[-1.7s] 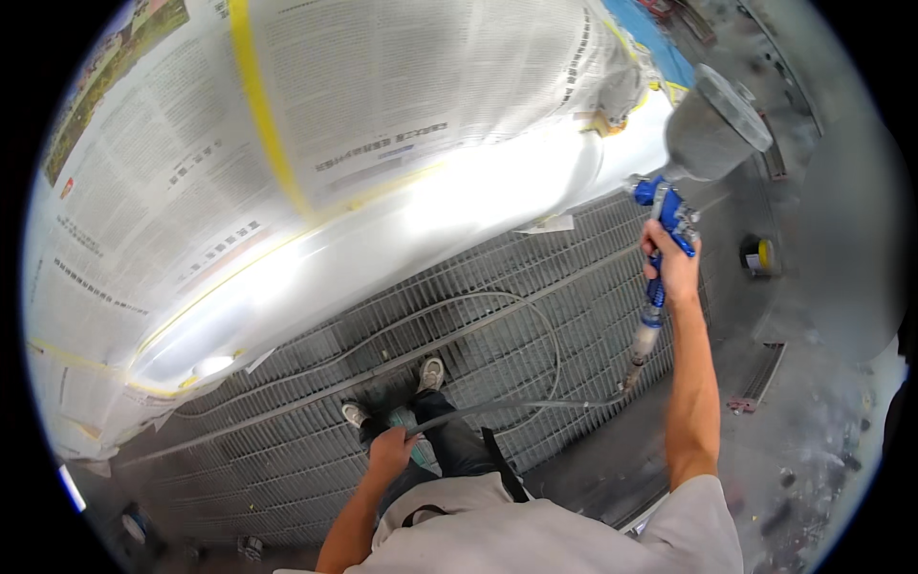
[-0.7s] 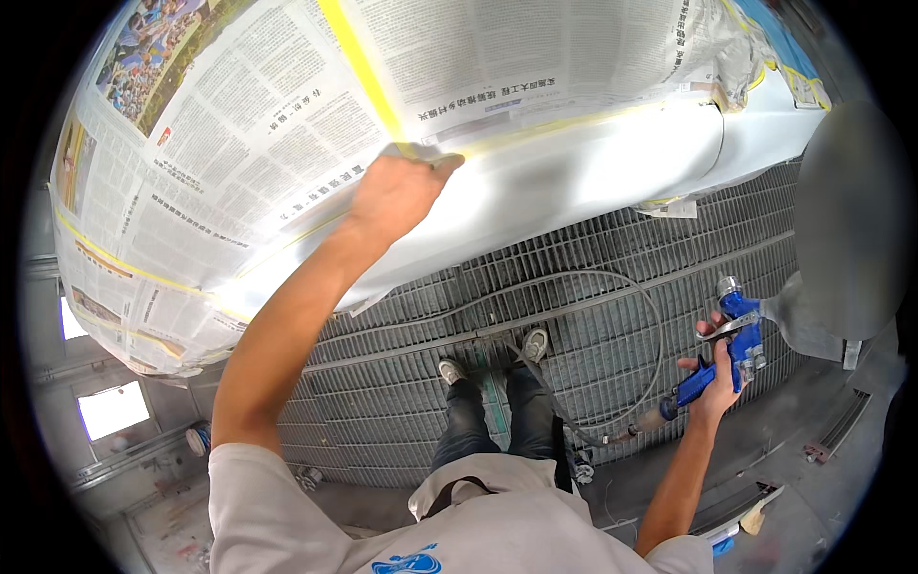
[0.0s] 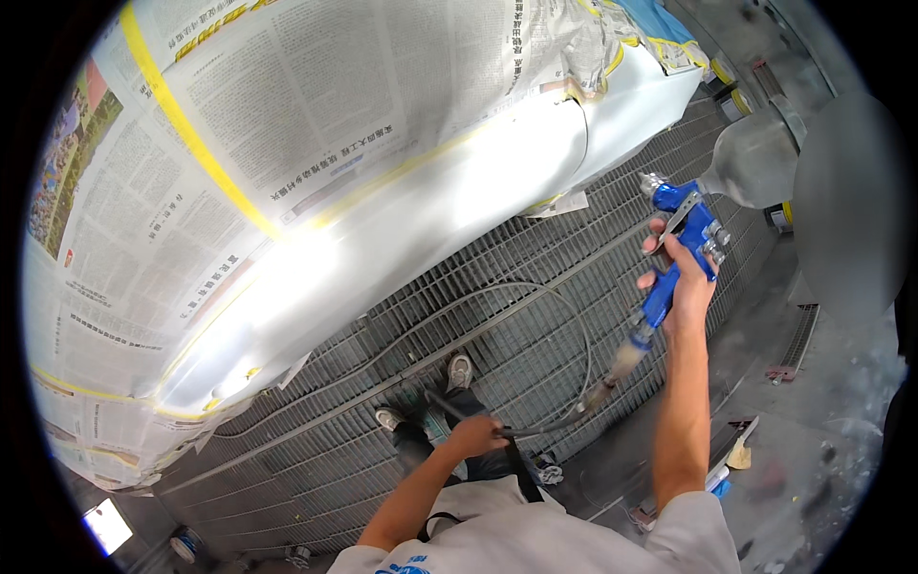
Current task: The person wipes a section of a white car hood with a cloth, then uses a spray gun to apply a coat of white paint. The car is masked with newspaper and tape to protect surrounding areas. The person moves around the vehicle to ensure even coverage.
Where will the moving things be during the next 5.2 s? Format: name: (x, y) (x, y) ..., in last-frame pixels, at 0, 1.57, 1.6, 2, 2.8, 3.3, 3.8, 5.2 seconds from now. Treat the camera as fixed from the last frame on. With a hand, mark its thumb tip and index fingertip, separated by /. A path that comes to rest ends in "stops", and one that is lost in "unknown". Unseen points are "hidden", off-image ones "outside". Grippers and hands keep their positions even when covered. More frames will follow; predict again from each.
blue spray gun with grey paint cup: (691, 218) (227, 476) (228, 478) (293, 426) (623, 236) (475, 350) (274, 446) (598, 265)
grey air hose: (538, 428) (375, 510) (375, 511) (395, 488) (477, 383) (414, 444) (354, 470) (439, 349)
left hand: (505, 448)/(496, 436) (352, 557)/(364, 563) (352, 558)/(364, 563) (359, 540)/(364, 542) (426, 450)/(423, 459) (363, 479)/(368, 489) (327, 511)/(335, 518) (394, 399)/(388, 396)
right hand: (671, 237)/(667, 217) (240, 491)/(249, 492) (240, 492)/(249, 493) (298, 442)/(312, 449) (601, 241)/(601, 249) (459, 369)/(463, 365) (280, 462)/(262, 437) (580, 264)/(579, 267)

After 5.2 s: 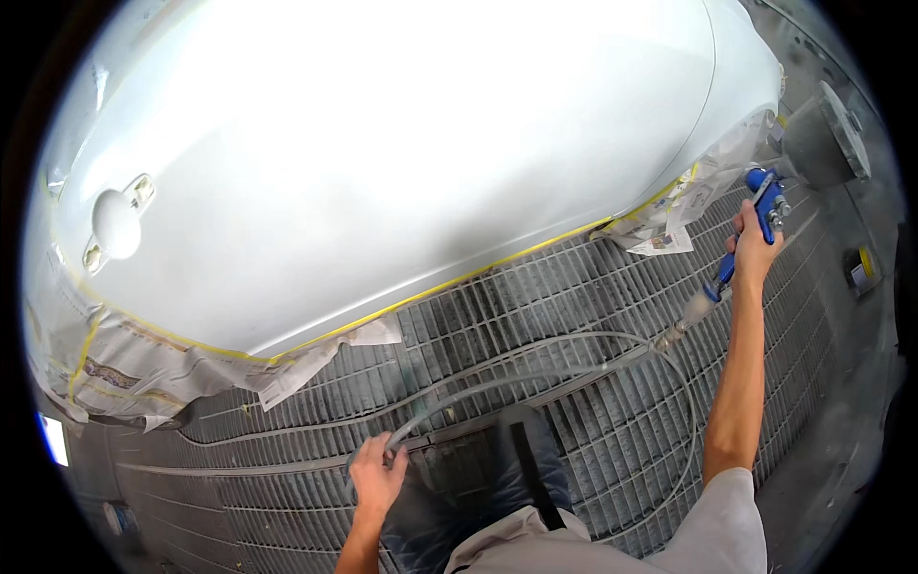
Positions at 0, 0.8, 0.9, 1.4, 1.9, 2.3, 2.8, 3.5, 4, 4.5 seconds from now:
blue spray gun with grey paint cup: (770, 194) (324, 345) (280, 370) (340, 350) (641, 246) (731, 216) (600, 285) (340, 345) (602, 270) (684, 248)
grey air hose: (502, 382) (353, 508) (347, 518) (370, 514) (470, 450) (519, 406) (430, 472) (340, 485) (452, 418) (460, 399)
left hand: (401, 451)/(391, 442) (292, 557)/(300, 569) (291, 571)/outside (303, 570)/outside (374, 503)/(369, 513) (430, 481)/(423, 483) (362, 516)/(356, 514) (289, 504)/(287, 522) (378, 448)/(370, 455) (427, 444)/(418, 435)
right hand: (746, 201)/(744, 208) (323, 391)/(335, 384) (281, 412)/(293, 405) (334, 388)/(349, 391) (616, 281)/(615, 284) (708, 224)/(709, 231) (579, 307)/(578, 309) (335, 381)/(340, 376) (582, 293)/(581, 290) (663, 256)/(662, 264)

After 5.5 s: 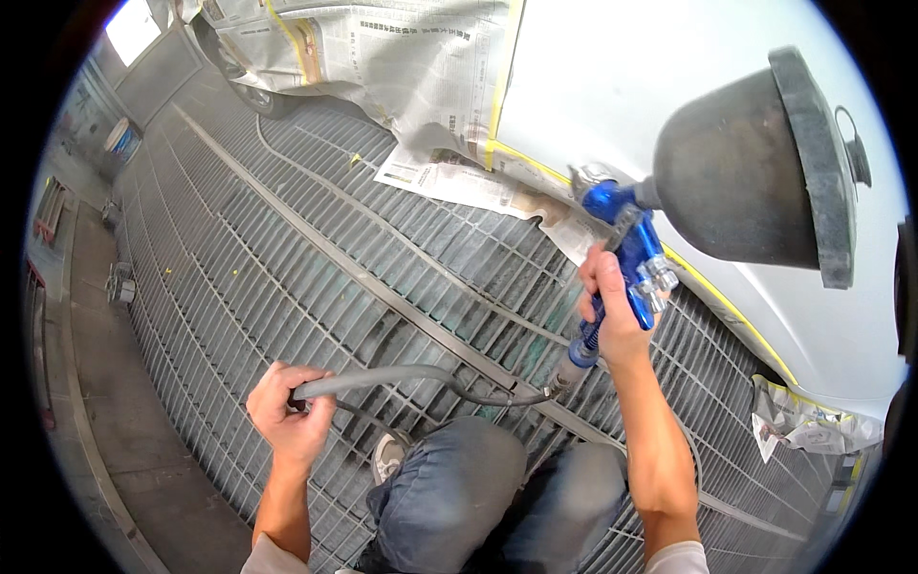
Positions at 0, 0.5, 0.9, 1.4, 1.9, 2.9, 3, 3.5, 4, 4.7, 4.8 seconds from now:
blue spray gun with grey paint cup: (635, 230) (763, 379) (805, 440) (791, 423) (675, 289) (770, 407) (781, 422) (769, 487) (754, 499) (754, 494) (761, 487)
grey air hose: (416, 372) (569, 419) (648, 449) (600, 428) (439, 372) (571, 403) (595, 409) (544, 295) (547, 284) (536, 288) (533, 291)
left hand: (324, 382)/(318, 376) (484, 414)/(498, 408) (600, 459)/(618, 440) (553, 441)/(563, 424) (365, 376)/(361, 367) (511, 401)/(518, 388) (539, 409)/(546, 394) (510, 253)/(501, 249) (486, 91)/(461, 87) (491, 198)/(476, 182) (506, 286)/(522, 244)
right hand: (597, 260)/(595, 253) (742, 387)/(738, 379) (794, 436)/(784, 436) (774, 418)/(766, 421) (639, 304)/(637, 296) (754, 406)/(747, 397) (764, 422)/(756, 417) (778, 472)/(779, 462) (755, 488)/(755, 477) (751, 488)/(756, 481) (748, 477)/(756, 465)

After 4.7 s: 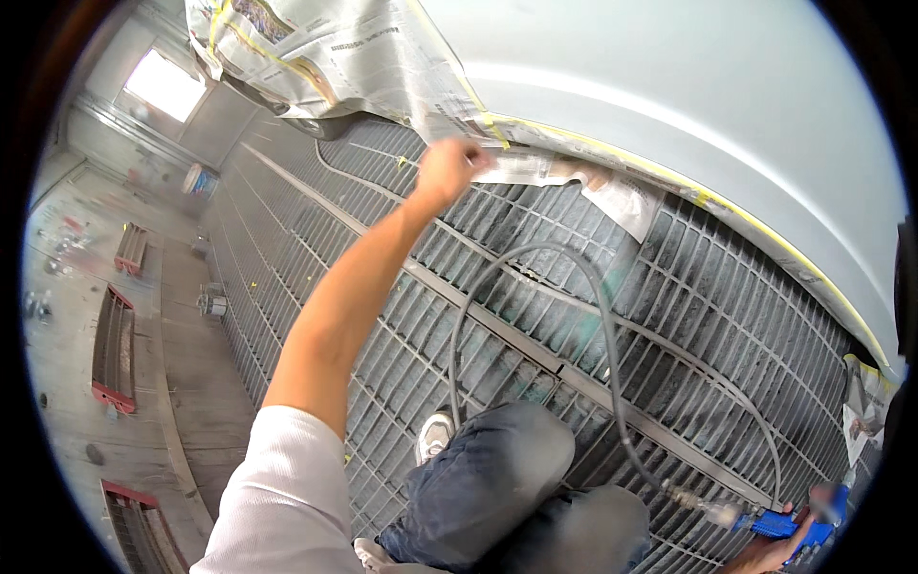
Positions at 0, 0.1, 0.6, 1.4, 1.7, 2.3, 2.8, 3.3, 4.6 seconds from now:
blue spray gun with grey paint cup: (818, 521) (827, 512) (706, 325) (806, 395) (858, 450) hidden (829, 416) (682, 265) (477, 257)
grey air hose: (574, 255) (572, 259) (505, 356) (550, 391) (611, 395) (694, 381) (602, 385) (439, 327) (714, 373)
left hand: (495, 167)/(481, 155) (531, 255)/(543, 209) (491, 343)/(483, 330) (446, 336)/(451, 319) (456, 323)/(452, 311) (519, 362)/(510, 355) (445, 338)/(428, 338) (346, 333)/(334, 315) (457, 305)/(445, 323)
right hand: (816, 513)/(826, 501) (815, 497)/(829, 479) (666, 356)/(674, 321) (781, 397)/(774, 392) (845, 444)/(834, 446) (864, 459)/(861, 461) (809, 411)/(807, 411) (644, 288)/(655, 279) (497, 315)/(517, 222)

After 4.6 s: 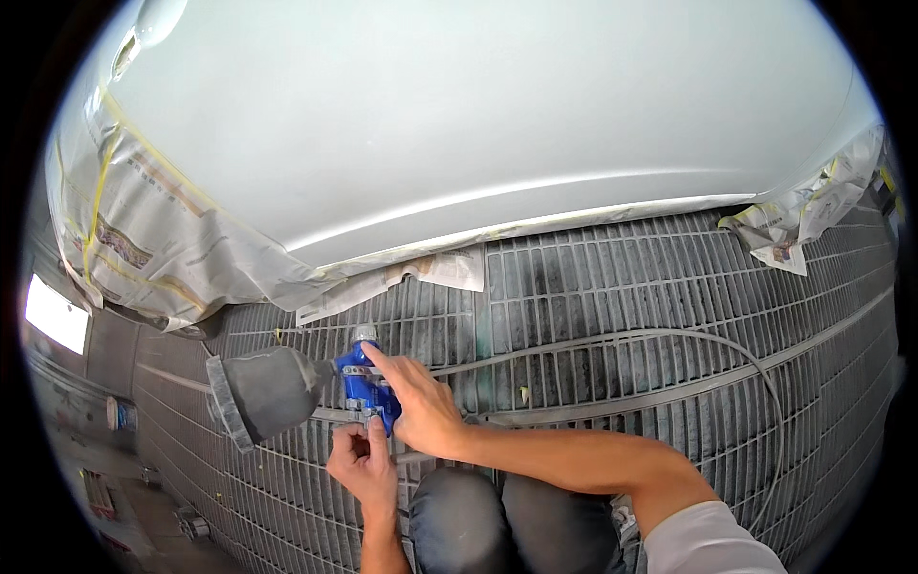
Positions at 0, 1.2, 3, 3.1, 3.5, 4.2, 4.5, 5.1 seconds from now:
blue spray gun with grey paint cup: (361, 380) (404, 371) hidden hidden hidden hidden hidden hidden
grey air hose: (574, 344) (574, 344) hidden hidden outside (89, 340) (88, 318) (145, 448)
left hand: (368, 419)/(369, 435) (400, 419)/(392, 430) unknown
right hand: (400, 410)/(369, 344) (416, 400)/(418, 327) unknown

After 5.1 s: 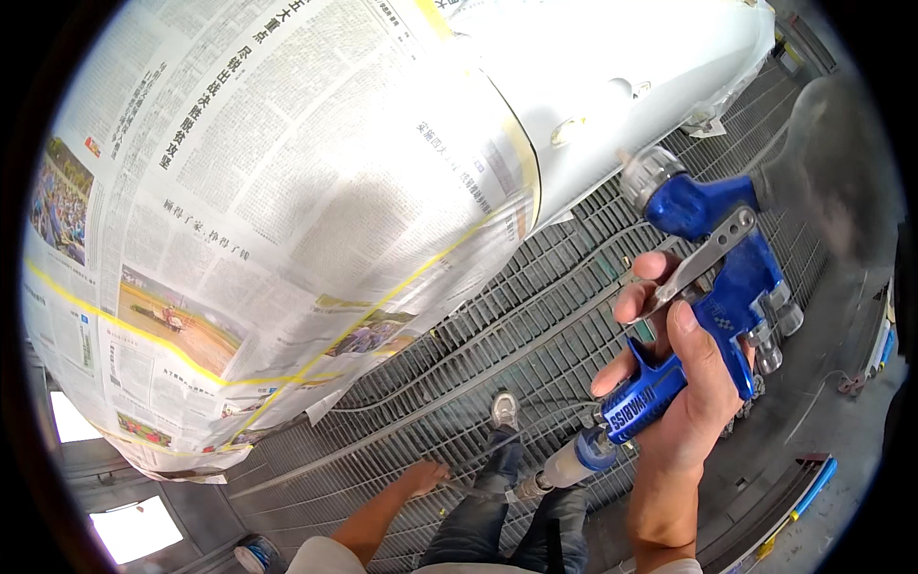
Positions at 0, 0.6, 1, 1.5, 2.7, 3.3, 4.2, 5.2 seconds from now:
blue spray gun with grey paint cup: (732, 251) (651, 311) (593, 308) (566, 302) (880, 337) hidden hidden hidden
grey air hose: (473, 488) (465, 485) (448, 453) (449, 421) (633, 495) (769, 354) (829, 219) (828, 170)
left hand: (448, 470)/(447, 480) (431, 486)/(429, 490) (410, 469)/(412, 485) (405, 457)/(412, 470) (538, 474)/(532, 474) (660, 362)/(648, 360) (791, 277)/(785, 290) (810, 221)/(812, 244)
right hand: (687, 302)/(673, 241) (626, 337)/(613, 332) (570, 323)/(564, 322) (546, 309)/(542, 310) (870, 357)/(868, 329) unknown

